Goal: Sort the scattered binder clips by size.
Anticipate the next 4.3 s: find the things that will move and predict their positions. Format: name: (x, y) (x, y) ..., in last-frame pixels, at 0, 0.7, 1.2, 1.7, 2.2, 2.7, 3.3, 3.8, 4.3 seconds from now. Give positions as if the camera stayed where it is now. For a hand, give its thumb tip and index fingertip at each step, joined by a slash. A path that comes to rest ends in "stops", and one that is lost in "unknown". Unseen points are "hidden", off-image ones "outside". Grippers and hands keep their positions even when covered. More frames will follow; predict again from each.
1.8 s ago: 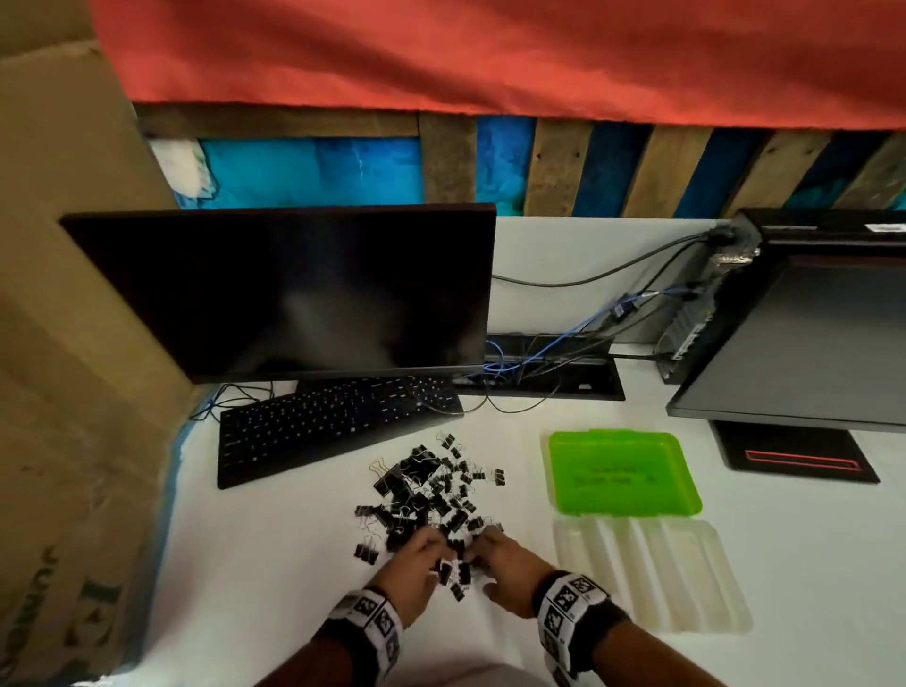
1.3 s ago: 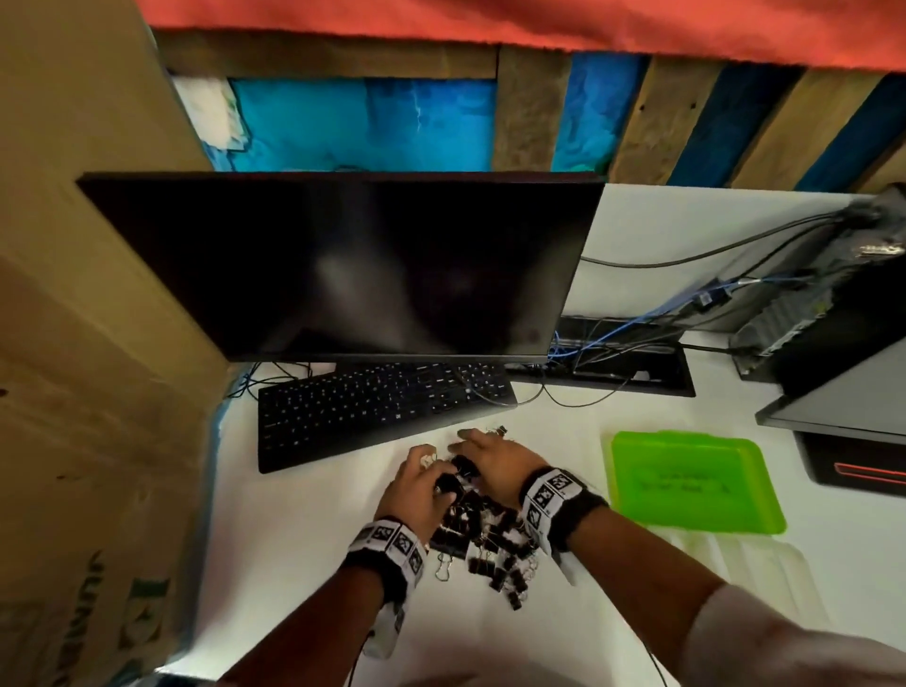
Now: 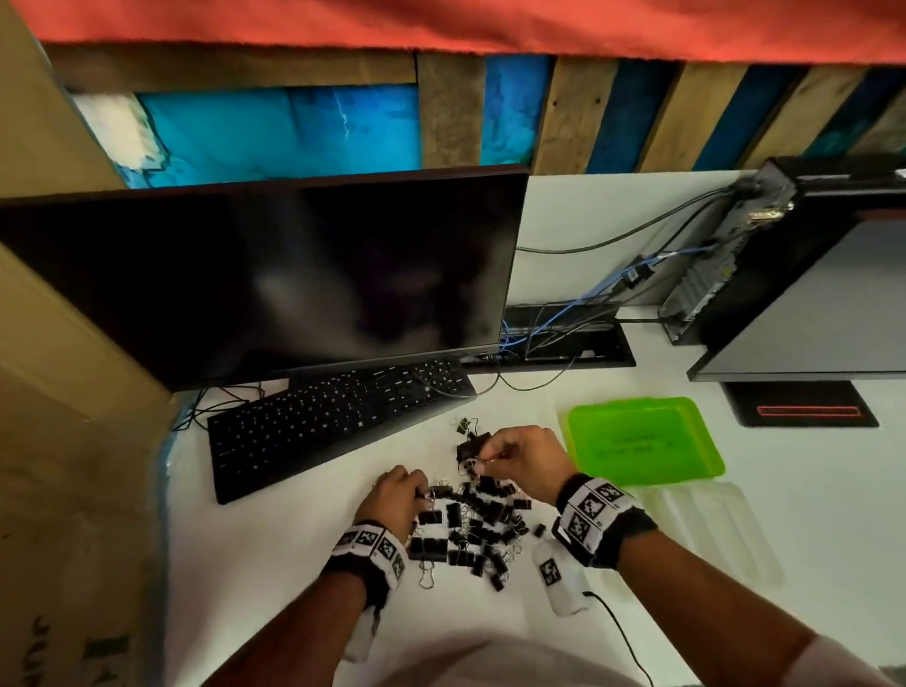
large black binder clip: hidden (498, 556) (541, 613) (535, 619) stops
large black binder clip: (473, 449) (570, 621) (598, 625) stops
large black binder clip: hidden (551, 587) (576, 587) (565, 594) (565, 594) (565, 594) (565, 594) hidden hidden
left hand: (427, 498)/(424, 493) (491, 570)/(489, 569) (539, 591)/(553, 579) (485, 554)/(503, 537) (425, 571)/(432, 554) (515, 574)/(521, 556) (412, 579)/(387, 516) (391, 530)/(394, 482) (428, 508)/(432, 502)
right hand: (475, 469)/(485, 463) (566, 583)/(574, 596) (615, 580)/(589, 566) (553, 560)/(548, 523) (565, 555)/(546, 525) (595, 564)/(560, 553) (580, 566)/(552, 554) (495, 475)/(453, 454) (443, 484)/(435, 477)

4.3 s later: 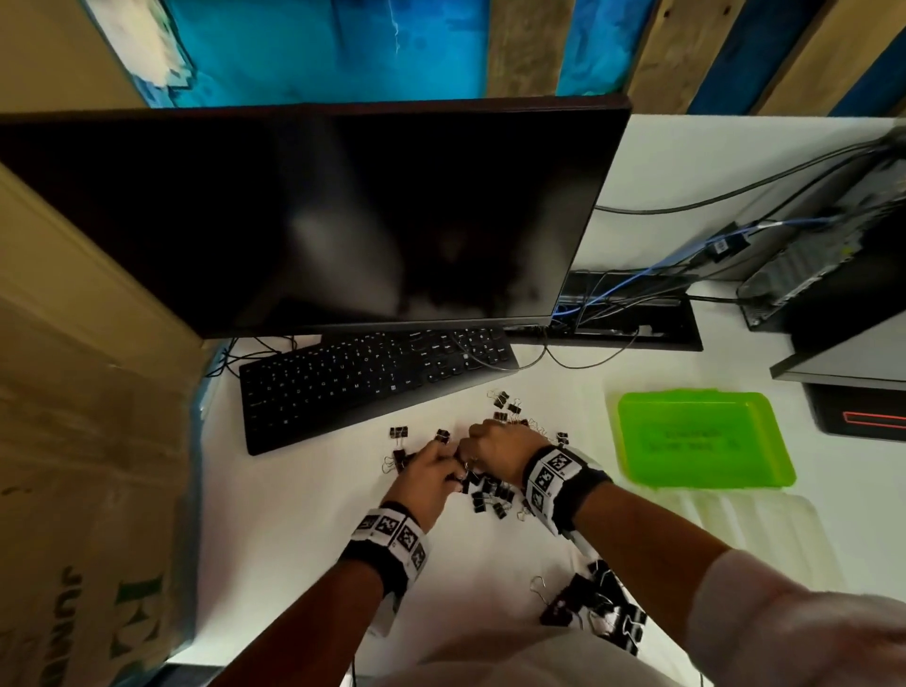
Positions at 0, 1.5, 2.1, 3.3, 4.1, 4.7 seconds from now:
medium black binder clip: hidden (418, 584) (425, 612) hidden hidden hidden
bunch of medium black binder clips: hidden (470, 570) (461, 588) (480, 601) stops
left hand: (458, 483)/(462, 477) (413, 563)/(421, 559) (435, 667)/(421, 543) (524, 486)/(534, 486) (442, 554)/(447, 541) (524, 558)/(530, 542)
right hand: (475, 460)/(467, 452) (472, 576)/(464, 563) (492, 618)/(455, 560) (599, 478)/(572, 470) (565, 487)/(552, 482) (584, 516)/(558, 506)

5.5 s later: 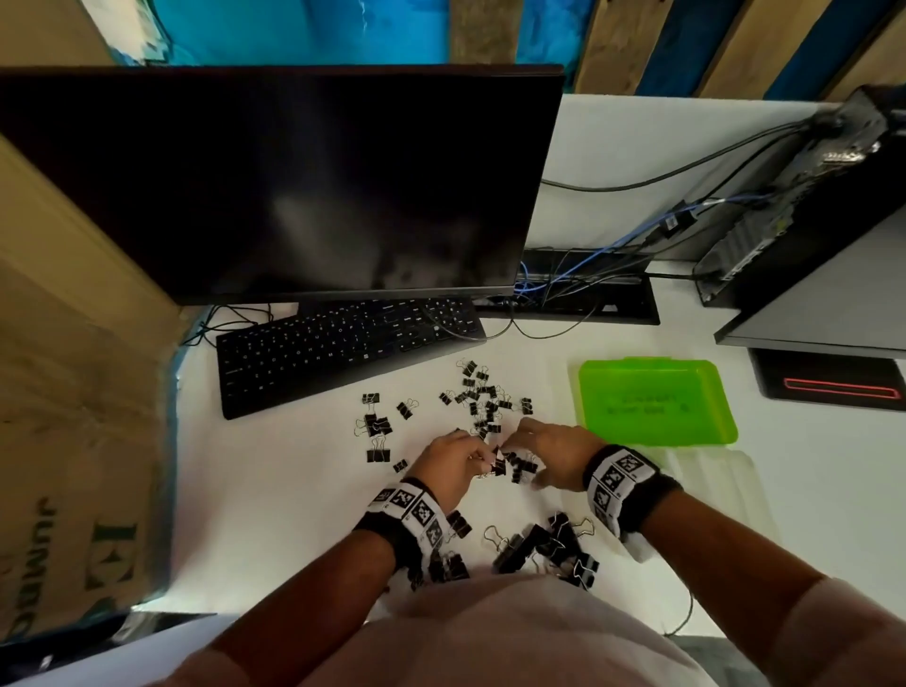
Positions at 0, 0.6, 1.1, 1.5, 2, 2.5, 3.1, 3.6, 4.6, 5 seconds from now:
left hand: (478, 455)/(490, 459) (362, 493)/(370, 495) (322, 534)/(355, 479) (381, 531)/(380, 494) (387, 546)/(358, 474) (456, 469)/(470, 446) (402, 517)/(403, 491) (382, 532)/(365, 455) (349, 491)/(361, 456) (374, 455)/(380, 448)
right hand: (535, 482)/(506, 448) (518, 454)/(478, 450) (524, 449)/(515, 451) (405, 483)/(395, 483) (473, 439)/(454, 446) (500, 457)/(474, 438) (495, 455)/(487, 456) (423, 479)/(419, 471) (406, 440)/(383, 444) (424, 431)/(408, 432)

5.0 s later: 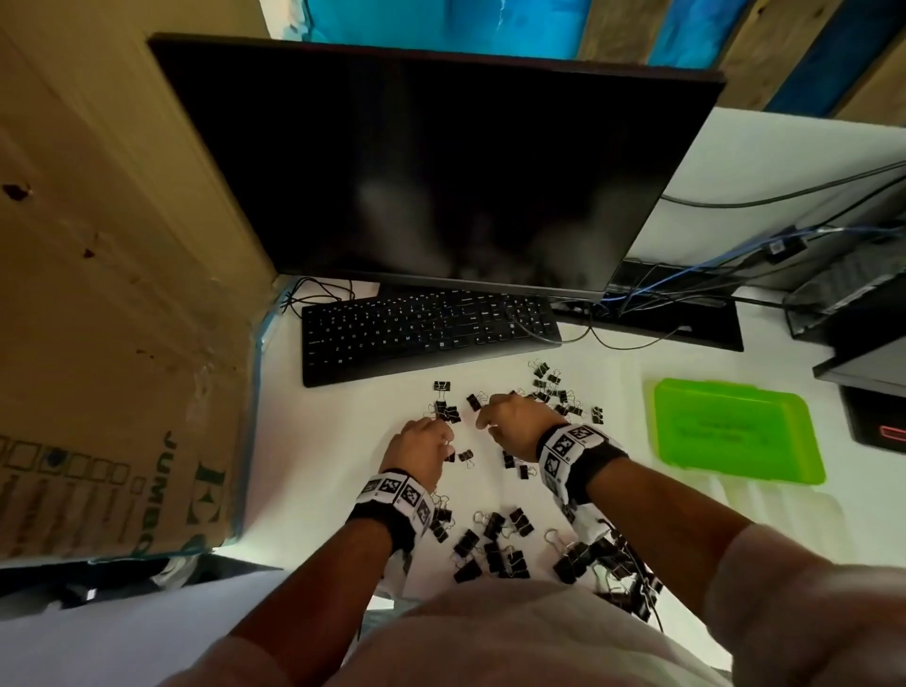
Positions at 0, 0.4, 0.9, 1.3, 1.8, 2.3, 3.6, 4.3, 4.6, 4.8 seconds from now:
bunch of black binder clips: (447, 412) (446, 413) (425, 437) (427, 458) (456, 483) (491, 520) hidden hidden hidden hidden
left hand: (444, 442)/(450, 435) (445, 435)/(449, 432) (422, 441)/(422, 437) (418, 445)/(417, 443) (446, 480)/(454, 479) (489, 499)/(489, 496) (446, 480)/(444, 442) (418, 498)/(410, 459) (454, 488)/(458, 453) (427, 472)/(433, 463)
right hand: (497, 425)/(479, 423) (479, 439)/(451, 428) (489, 404)/(466, 392) (468, 424)/(433, 398) (465, 489)/(442, 460) (538, 485)/(520, 479) (522, 447)/(518, 451) (468, 460)/(445, 462) (538, 428)/(511, 414) (543, 431)/(513, 417)

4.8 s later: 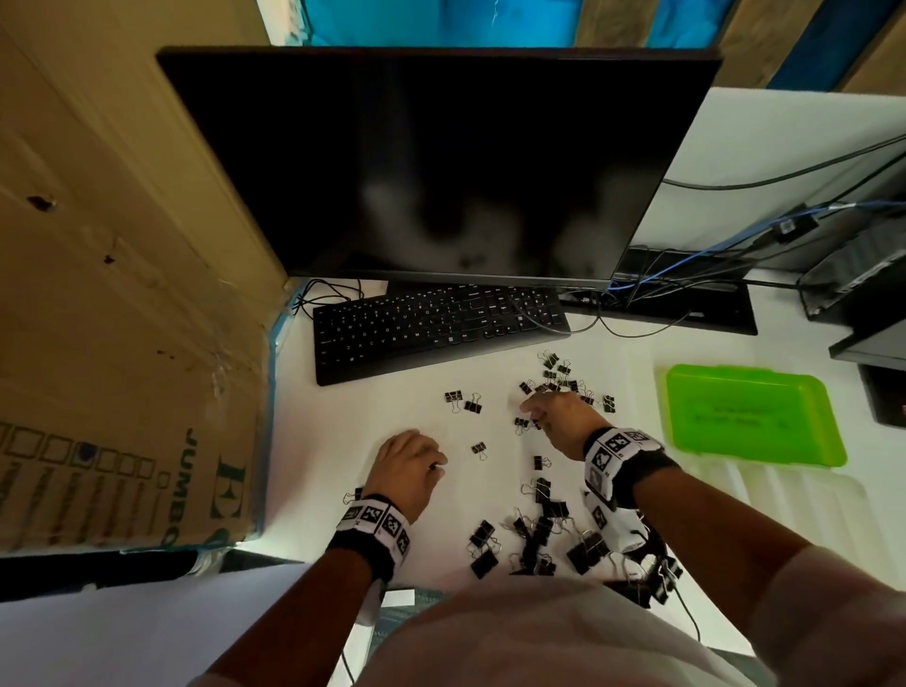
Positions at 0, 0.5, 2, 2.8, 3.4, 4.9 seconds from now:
left hand: (440, 464)/(446, 456) (430, 418)/(470, 392) (528, 430)/(544, 417) (530, 409)/(550, 407) (521, 446)/(525, 435) (484, 461)/(496, 427)
right hand: (554, 421)/(524, 408) (517, 416)/(473, 389) (629, 435)/(606, 405) (584, 446)/(585, 441) (590, 483)/(580, 470) (581, 479)/(579, 464)

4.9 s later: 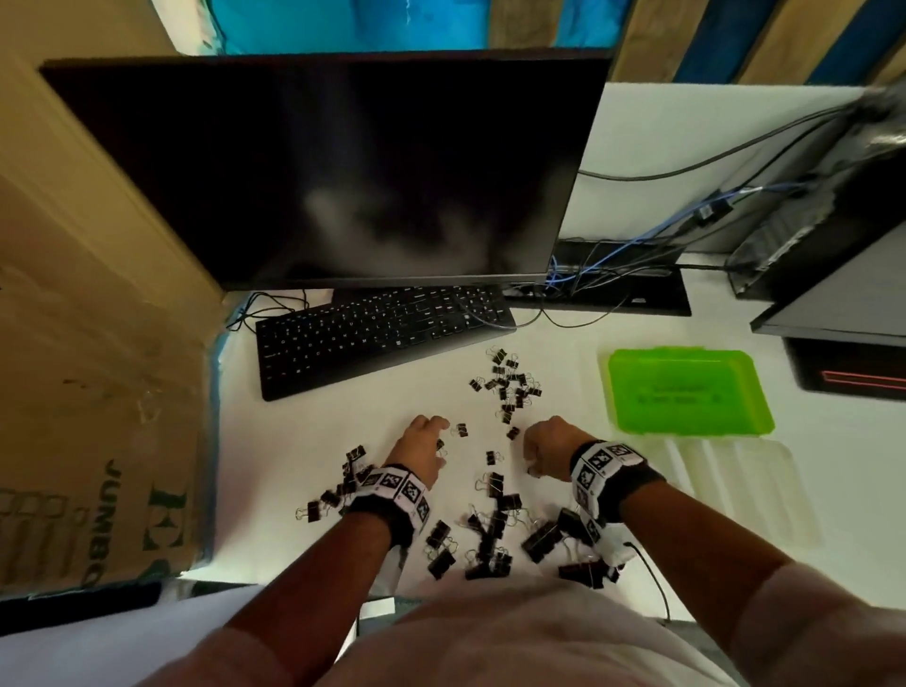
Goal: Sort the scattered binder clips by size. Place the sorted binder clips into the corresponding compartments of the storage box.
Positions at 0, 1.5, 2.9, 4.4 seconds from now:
bunch of small black binder clips: (510, 385) (504, 408) (667, 471) (656, 496)
left hand: (438, 462)/(448, 426) (504, 430)/(503, 386) (521, 421)/(521, 420) (579, 427)/(603, 420)
right hand: (533, 470)/(530, 456) (523, 417)/(518, 404) (659, 474)/(655, 464) (675, 483)/(655, 469)

